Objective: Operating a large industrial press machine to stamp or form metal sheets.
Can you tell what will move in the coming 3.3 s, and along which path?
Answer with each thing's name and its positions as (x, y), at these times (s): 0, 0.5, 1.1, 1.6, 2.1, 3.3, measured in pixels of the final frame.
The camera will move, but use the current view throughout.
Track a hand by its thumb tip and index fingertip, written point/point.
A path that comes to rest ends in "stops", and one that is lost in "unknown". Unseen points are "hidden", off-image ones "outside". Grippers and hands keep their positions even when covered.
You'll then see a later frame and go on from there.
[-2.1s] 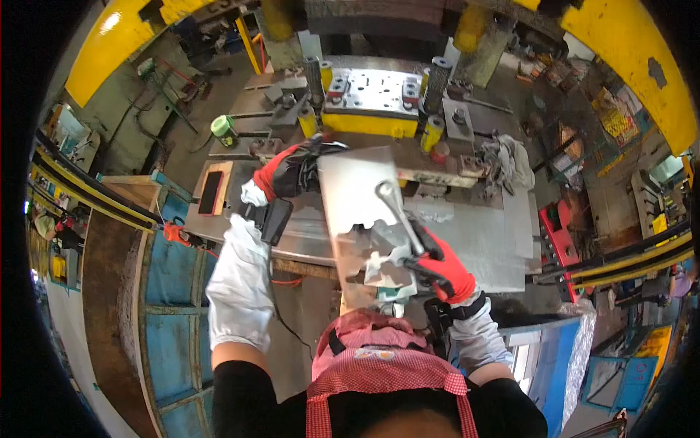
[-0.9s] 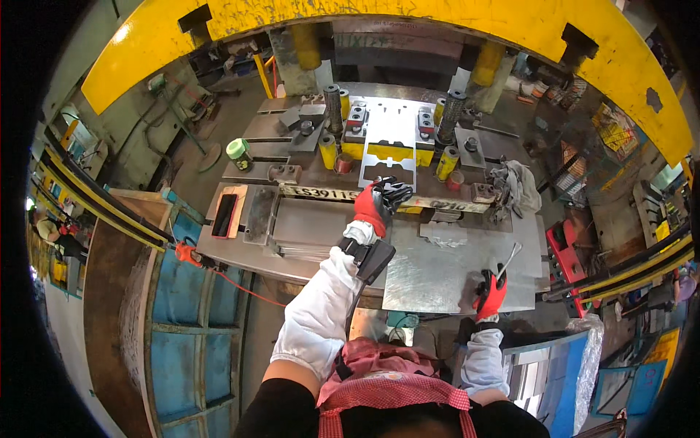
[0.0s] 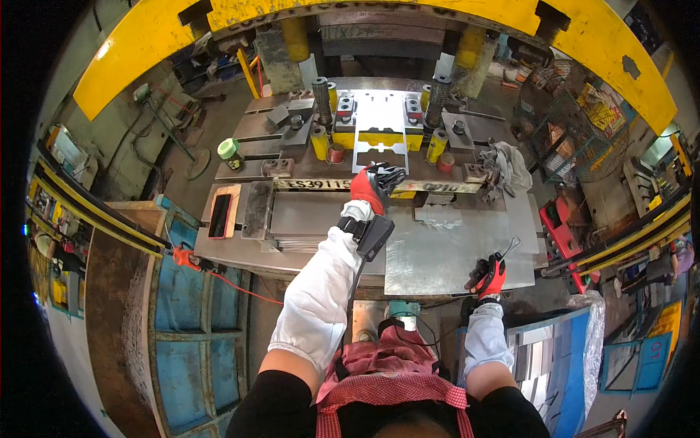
metal magnetic pickup tool: (503, 255) (505, 256) (503, 254) (504, 255) (420, 160) (456, 235)
rectangular metal sheet: (380, 134) (383, 131) (383, 149) (382, 138) (374, 160) hidden
small stamped metal part: hidden hidden hidden hidden (378, 115) (437, 214)
left hand: (370, 162)/(386, 161) (379, 161)/(390, 162) (381, 165)/(391, 161) (373, 171)/(382, 166) (374, 205)/(381, 196) (244, 249)/(239, 240)
right hand: (494, 257)/(487, 261) (498, 257)/(487, 263) (495, 257)/(492, 260) (495, 258)/(491, 259) (423, 178)/(422, 167) (464, 251)/(459, 244)

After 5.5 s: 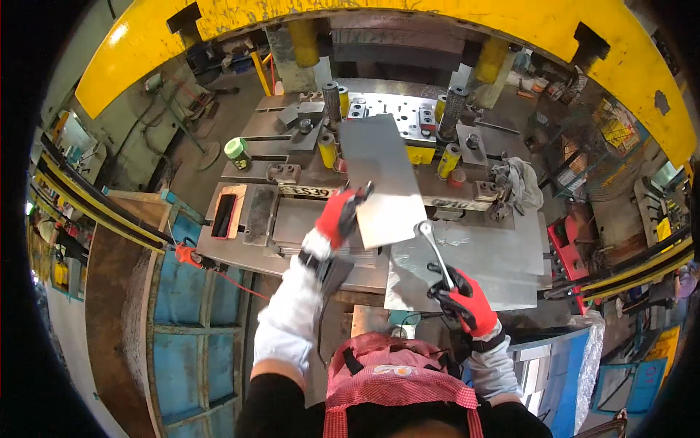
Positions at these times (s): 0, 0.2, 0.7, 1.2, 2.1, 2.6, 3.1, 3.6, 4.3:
metal magnetic pickup tool: (437, 255) (432, 227) (427, 210) (487, 230) (505, 266) stops
rectangular metal sheet: (382, 180) (395, 152) (390, 142) (391, 145) (389, 140) (391, 140) (388, 138) (388, 155) (393, 140)
left hand: (366, 190)/(372, 185) (378, 160)/(375, 161) (370, 183)/(384, 177) (375, 171)/(389, 172) (374, 167)/(390, 169) (376, 167)/(389, 170) (374, 169)/(384, 172) (373, 169)/(386, 166) (376, 165)/(392, 167)
right hand: (444, 294)/(437, 271) (436, 258)/(429, 240) (437, 238)/(430, 224) (471, 251)/(478, 233) (493, 269)/(492, 272) (495, 269)/(491, 273) (495, 268)/(490, 272) (493, 268)/(492, 271) (494, 273)/(494, 268)

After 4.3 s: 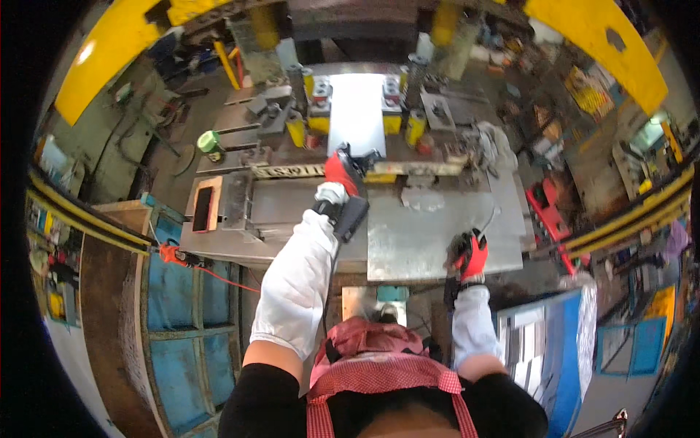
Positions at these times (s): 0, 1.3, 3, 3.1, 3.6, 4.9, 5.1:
metal magnetic pickup tool: (485, 227) (446, 218) (487, 241) stops
left hand: (341, 139)/(357, 140) (336, 150)/(347, 150) (285, 273)/(278, 250) stops
right hand: (472, 235)/(472, 231) (444, 232)/(436, 227) (481, 243)/(475, 247) stops

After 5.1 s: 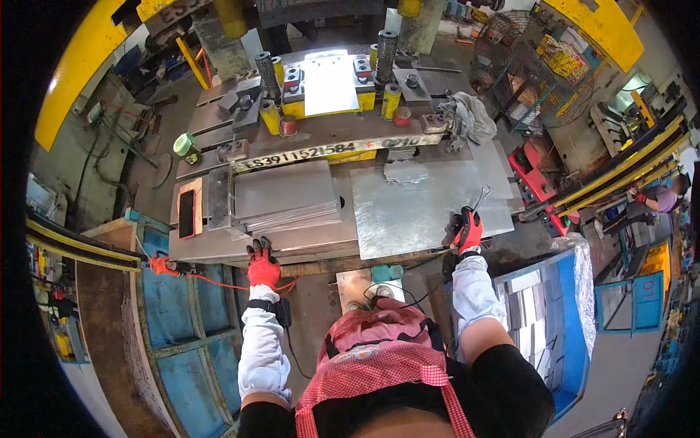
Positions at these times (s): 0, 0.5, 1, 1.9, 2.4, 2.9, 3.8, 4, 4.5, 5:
metal magnetic pickup tool: (477, 206) (427, 129) (377, 78) (417, 162) (384, 178) (363, 92) (460, 166) (471, 198) stops
rectangular metal sheet: (329, 84) (329, 84) (329, 84) (299, 162) (343, 183) (333, 91) stops
small stamped metal part: hidden hidden (343, 59) (406, 171) stops
left hand: (275, 261)/(267, 244) (292, 258)/(278, 251) (329, 126)/(339, 123) (260, 158)/(260, 154) (272, 137)/(297, 135) (322, 131)/(342, 125) (329, 128)/(343, 125) stops
right hand: (467, 209)/(464, 211) (428, 154)/(424, 138) (391, 111)/(379, 97) (431, 198)/(425, 172) (405, 206)/(389, 178) (367, 100)/(362, 101) (451, 180)/(453, 171) (462, 205)/(461, 204) stops

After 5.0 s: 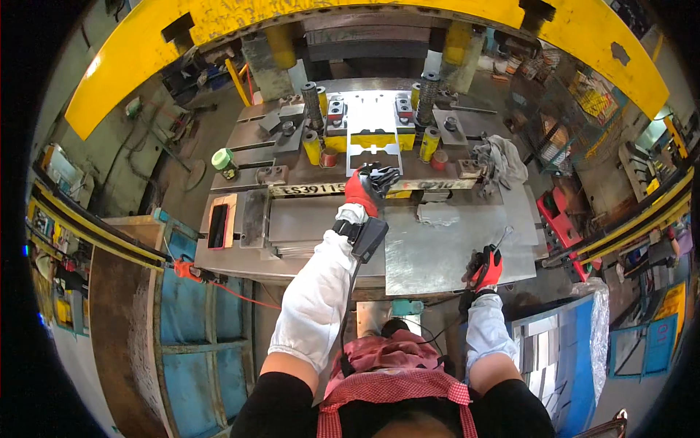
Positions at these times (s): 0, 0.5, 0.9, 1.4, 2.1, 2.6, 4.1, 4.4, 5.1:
metal magnetic pickup tool: (499, 244) (501, 244) (499, 245) (500, 242) (396, 122) (481, 231) (389, 232) (421, 258) (415, 189)
rectangular metal sheet: (373, 132) (376, 152) (376, 150) (374, 134) (374, 135) (275, 289) hidden hidden hidden
rectangular metal sheet: (304, 220) (304, 220) (304, 220) (304, 220) (304, 220) (304, 220) (319, 229) (351, 201) (381, 127)
small stamped metal part: hidden hidden hidden hidden (372, 107) (457, 205) (440, 214) stops
left hand: (368, 163)/(380, 163) (368, 164)/(381, 163) (368, 163)/(382, 163) (365, 163)/(379, 163) (366, 169)/(379, 164) (246, 344)/(250, 329) (321, 248)/(331, 259) (331, 240)/(335, 226) (356, 171)/(370, 167)
right hand: (492, 248)/(485, 253) (491, 250)/(489, 254) (490, 249)/(488, 251) (489, 249)/(487, 252) (396, 124)/(392, 129) (482, 254)/(475, 244) (409, 245)/(402, 235) (439, 290)/(425, 276) (428, 213)/(420, 213)

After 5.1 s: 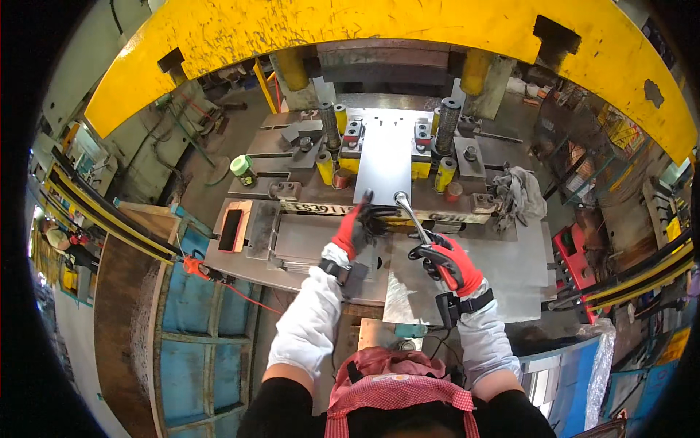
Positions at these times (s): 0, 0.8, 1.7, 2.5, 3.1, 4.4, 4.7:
metal magnetic pickup tool: (417, 223) (508, 286) (506, 284) (512, 286) (509, 283) (476, 249) (464, 266)
rectangular metal sheet: (385, 158) (378, 161) (381, 163) (387, 194) (385, 163) (384, 167) (384, 150)
small stamped metal part: hidden hidden hidden hidden hidden (454, 216) (444, 244)
left hand: (363, 197)/(377, 193) (368, 188)/(379, 192) (367, 184)/(382, 188) (386, 191)/(392, 181) (372, 183)/(384, 182) (364, 193)/(375, 190) (369, 176)/(378, 175)
right hand: (427, 250)/(419, 248) (499, 287)/(493, 286) (498, 285)/(493, 288) (505, 288)/(496, 292) (501, 285)/(496, 289) (478, 270)/(470, 261) (462, 280)/(454, 276)

